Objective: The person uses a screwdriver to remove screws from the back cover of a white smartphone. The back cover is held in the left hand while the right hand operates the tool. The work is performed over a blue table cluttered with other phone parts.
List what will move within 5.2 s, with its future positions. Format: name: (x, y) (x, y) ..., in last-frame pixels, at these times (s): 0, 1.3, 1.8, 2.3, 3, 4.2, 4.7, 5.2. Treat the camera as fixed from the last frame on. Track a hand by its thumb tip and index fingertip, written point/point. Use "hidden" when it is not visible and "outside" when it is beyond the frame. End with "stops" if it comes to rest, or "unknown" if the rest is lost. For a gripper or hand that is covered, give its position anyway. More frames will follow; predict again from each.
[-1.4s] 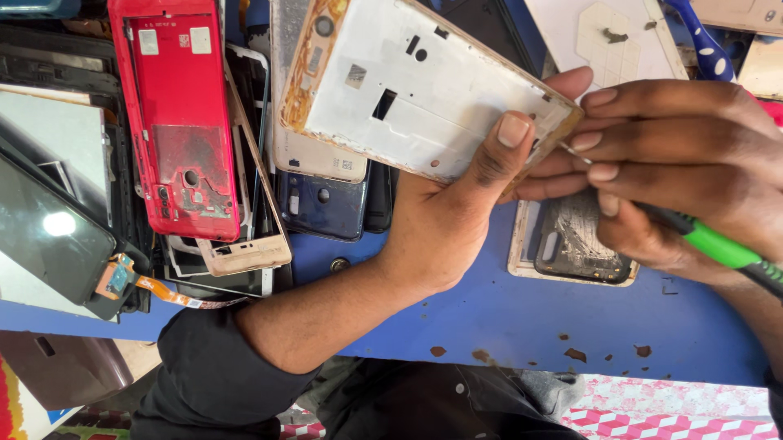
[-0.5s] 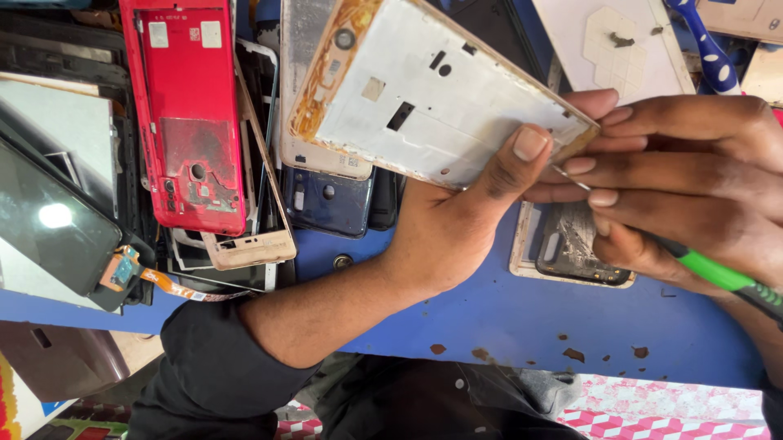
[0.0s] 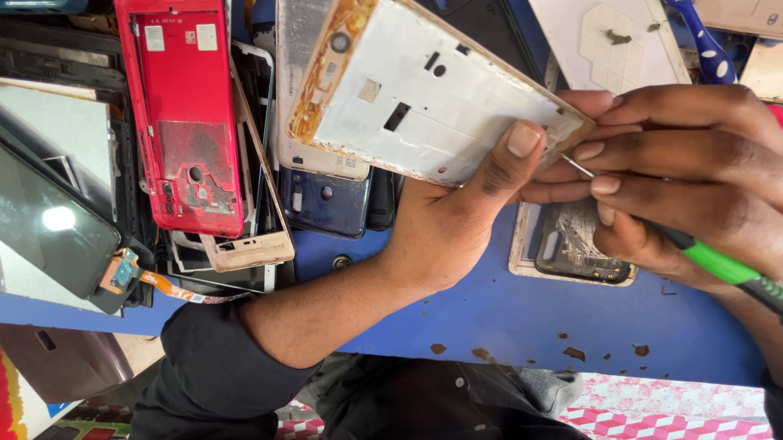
white and gold smartphone body: (434, 97) (444, 91) (445, 89) (440, 89) (437, 92) (423, 120) (427, 94) (424, 111)
green and black screwdriver: (695, 248) (703, 251) (705, 242) (683, 240) (684, 245) (681, 246) (676, 255) (691, 264)
left hand: (525, 140)/(562, 123) (533, 136)/(570, 128) (530, 132)/(577, 112) (528, 134)/(573, 113) (532, 143)/(571, 123) (524, 152)/(561, 135) (522, 142)/(565, 121) (531, 160)/(578, 137)
right hand: (586, 211)/(614, 192) (596, 194)/(590, 170) (591, 196)/(550, 144) (576, 189)/(605, 173) (577, 197)/(601, 184) (581, 182)/(602, 169) (576, 195)/(606, 185) (585, 211)/(617, 197)

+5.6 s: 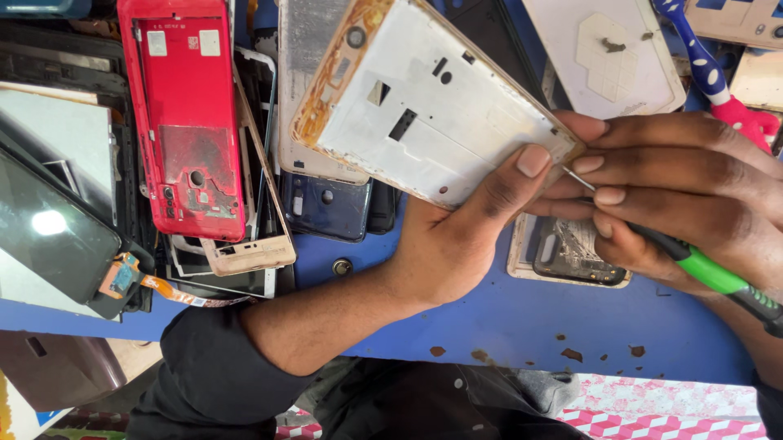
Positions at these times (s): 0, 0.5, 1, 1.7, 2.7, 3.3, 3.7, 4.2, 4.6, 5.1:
white and gold smartphone body: (433, 110) (431, 104) (431, 104) (429, 119) (426, 101) (427, 97) (425, 93) (423, 97) (421, 106) (420, 103)
green and black screwdriver: (689, 257) (679, 265) (676, 251) (658, 274) (673, 259) (670, 262) (677, 256) (678, 248) (692, 252) (689, 243)
left hand: (528, 159)/(564, 149) (522, 156)/(561, 147) (524, 157)/(569, 142) (525, 158)/(557, 146) (521, 148)/(551, 131) (514, 143)/(541, 124) (514, 140)/(543, 121) (518, 146)/(547, 121) (524, 157)/(548, 131) (516, 153)/(543, 130)
right hand: (577, 212)/(608, 194) (575, 220)/(600, 205) (574, 200)/(601, 190) (583, 224)/(600, 214) (593, 202)/(606, 198) (597, 200)/(604, 193) (609, 195)/(609, 181) (605, 190)/(613, 178) (603, 184)/(627, 179) (593, 183)/(616, 182)

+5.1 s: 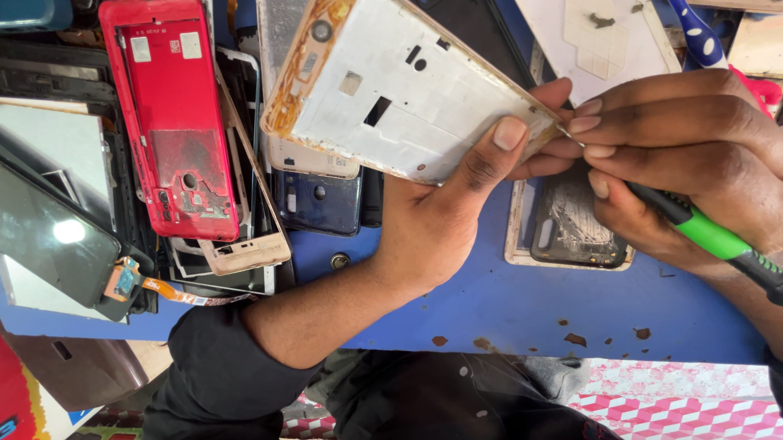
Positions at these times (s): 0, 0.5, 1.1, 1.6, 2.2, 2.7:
white and gold smartphone body: (406, 92) (414, 81) (416, 87) (422, 93) (415, 94) (414, 92)
green and black screwdriver: (689, 220) (696, 221) (687, 205) (676, 187) (679, 168) (671, 167)
left hand: (505, 136)/(535, 111) (509, 129)/(537, 99) (516, 134)/(530, 99) (515, 126)/(526, 94) (510, 119)/(521, 93) (505, 119)/(514, 90)
right hand: (589, 163)/(610, 161) (583, 164)/(585, 150) (584, 150)/(604, 136) (571, 140)/(591, 121) (576, 129)/(575, 113) (562, 131)/(565, 121)

